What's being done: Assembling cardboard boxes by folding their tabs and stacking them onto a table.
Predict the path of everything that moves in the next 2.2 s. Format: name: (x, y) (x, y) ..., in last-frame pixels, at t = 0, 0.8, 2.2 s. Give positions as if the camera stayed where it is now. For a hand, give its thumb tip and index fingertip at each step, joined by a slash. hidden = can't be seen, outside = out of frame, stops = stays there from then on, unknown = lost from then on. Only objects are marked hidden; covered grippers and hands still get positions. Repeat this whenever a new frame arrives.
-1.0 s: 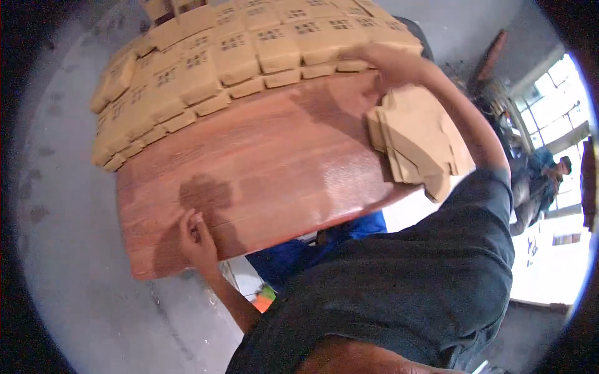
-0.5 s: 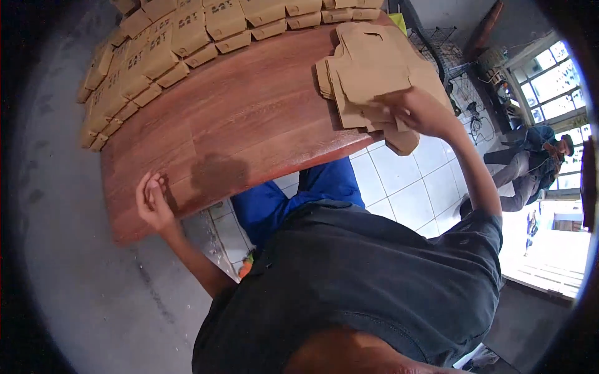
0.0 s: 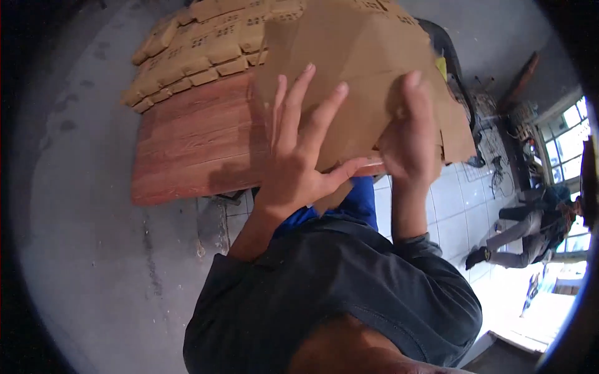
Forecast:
brown die-cut cardboard box blank: (348, 89) (294, 127) (271, 97)
left hand: (355, 163)/(351, 93) (257, 94)/(257, 94) (252, 37)/(248, 35)
right hand: (414, 74)/(388, 62) (346, 137)/(344, 101) (300, 79)/(288, 63)

